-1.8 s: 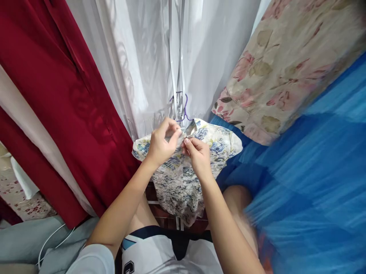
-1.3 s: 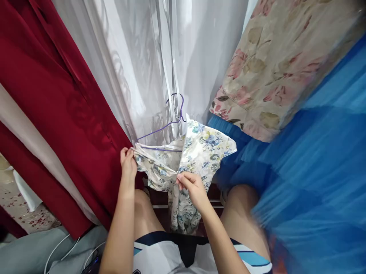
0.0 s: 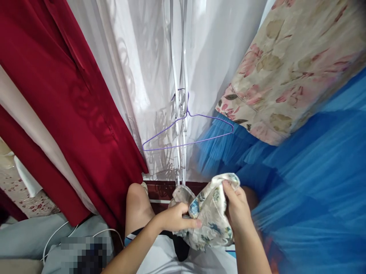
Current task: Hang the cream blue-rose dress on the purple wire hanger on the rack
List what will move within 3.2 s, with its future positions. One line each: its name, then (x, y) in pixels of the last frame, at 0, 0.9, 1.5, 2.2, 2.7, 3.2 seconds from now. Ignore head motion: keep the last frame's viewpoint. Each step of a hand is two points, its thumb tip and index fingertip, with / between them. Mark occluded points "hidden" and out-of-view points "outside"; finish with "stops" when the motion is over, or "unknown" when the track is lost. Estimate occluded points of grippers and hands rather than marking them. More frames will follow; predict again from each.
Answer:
cream blue-rose dress: (209, 215) (181, 168) (175, 170) (183, 172) (198, 174) (189, 178)
left hand: (202, 227)/(197, 223) (149, 138)/(149, 140) (143, 136)/(144, 136) (152, 136)/(158, 136) (147, 134)/(150, 133) (138, 140)/(139, 137)
right hand: (221, 182)/(216, 185) (213, 140)/(208, 138) (200, 151)/(201, 157) (225, 147)/(246, 133) unknown

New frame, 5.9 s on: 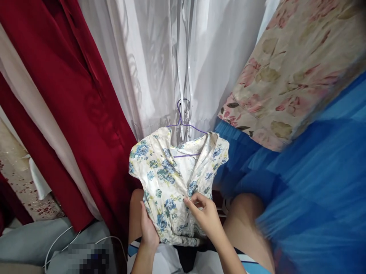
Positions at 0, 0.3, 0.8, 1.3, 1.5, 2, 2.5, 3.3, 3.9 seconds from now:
cream blue-rose dress: (176, 186) (180, 179) (190, 177) (185, 176) (185, 177) (191, 172) (187, 177) (181, 171) (190, 198)
left hand: (159, 200)/(160, 186) (172, 200)/(164, 185) (180, 177)/(180, 179) (193, 195)/(198, 194) (190, 193)/(195, 190) (179, 137)/(181, 136) (181, 142)/(186, 140) (146, 126)/(148, 117) (162, 176)/(160, 173)
right hand: (186, 199)/(192, 208) (193, 199)/(196, 209) (194, 206)/(194, 213) (194, 198)/(193, 203) (198, 198)/(197, 204) (205, 202)/(206, 208) (203, 185)/(200, 189) (185, 163)/(186, 173) (204, 184)/(201, 190)

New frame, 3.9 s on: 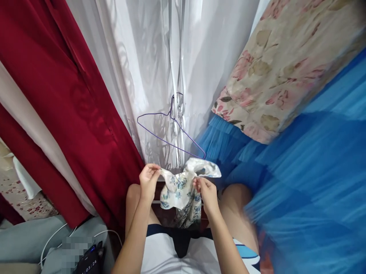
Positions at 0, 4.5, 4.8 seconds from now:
cream blue-rose dress: (184, 190) (178, 169) (182, 184)
purple wire hanger: (170, 129) (187, 117) (187, 127)
left hand: (157, 170)/(155, 168) (159, 170)/(153, 164) (160, 188)/(157, 184)
right hand: (198, 176)/(195, 182) (217, 144)/(228, 129) (224, 157)/(235, 138)

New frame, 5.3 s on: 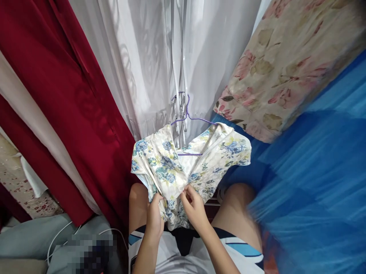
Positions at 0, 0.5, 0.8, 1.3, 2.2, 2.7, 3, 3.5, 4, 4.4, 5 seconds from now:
cream blue-rose dress: (182, 177) (185, 175) (194, 172) (193, 167) (192, 168) (193, 168) (192, 168) (194, 168) (193, 168) (188, 172) (191, 172)
left hand: (163, 194)/(162, 187) (163, 193)/(149, 183) (188, 200)/(198, 195) (196, 196)/(198, 196) (197, 199)/(204, 198) (199, 202)/(200, 199) (191, 197)/(196, 198) (175, 138)/(179, 141) (181, 137)/(187, 136) (181, 143)/(186, 137) (180, 138)/(186, 137)
right hand: (181, 193)/(182, 198) (192, 194)/(193, 203) (196, 196)/(199, 206) (197, 200)/(199, 197) (196, 202)/(198, 210) (197, 205)/(202, 214) (195, 207)/(204, 214) (200, 218)/(213, 225) (203, 181)/(201, 188) (186, 142)/(185, 150) (189, 143)/(190, 150)

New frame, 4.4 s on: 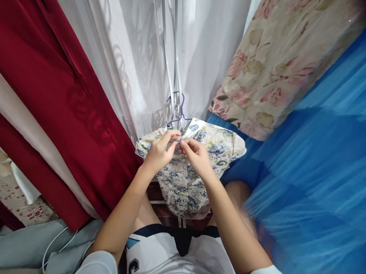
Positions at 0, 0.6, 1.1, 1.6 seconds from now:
left hand: (176, 143)/(181, 137) (175, 138)/(181, 136) (175, 135)/(178, 130) (150, 123)/(150, 122)
right hand: (181, 142)/(181, 150) (184, 142)/(185, 149) (180, 137)/(180, 142) (180, 154)/(182, 159)

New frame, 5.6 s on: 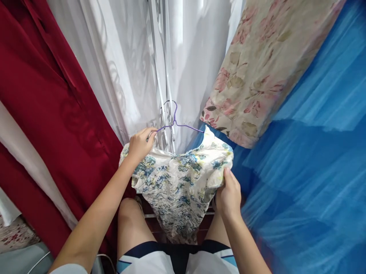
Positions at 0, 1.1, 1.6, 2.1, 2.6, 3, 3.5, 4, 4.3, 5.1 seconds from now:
cream blue-rose dress: (177, 183) hidden (163, 192) (163, 193) (168, 188) (170, 186) (167, 182) (166, 180) stops
purple wire hanger: (175, 129) hidden (163, 138) stops
right hand: (227, 169)/(218, 163) (221, 206)/(209, 200) (183, 220)/(184, 206) (175, 214)/(185, 223) (177, 218)/(185, 225) (179, 219)/(186, 224) (179, 217)/(188, 223) (178, 212)/(183, 218) (168, 156)/(167, 163) (159, 144)/(160, 151)

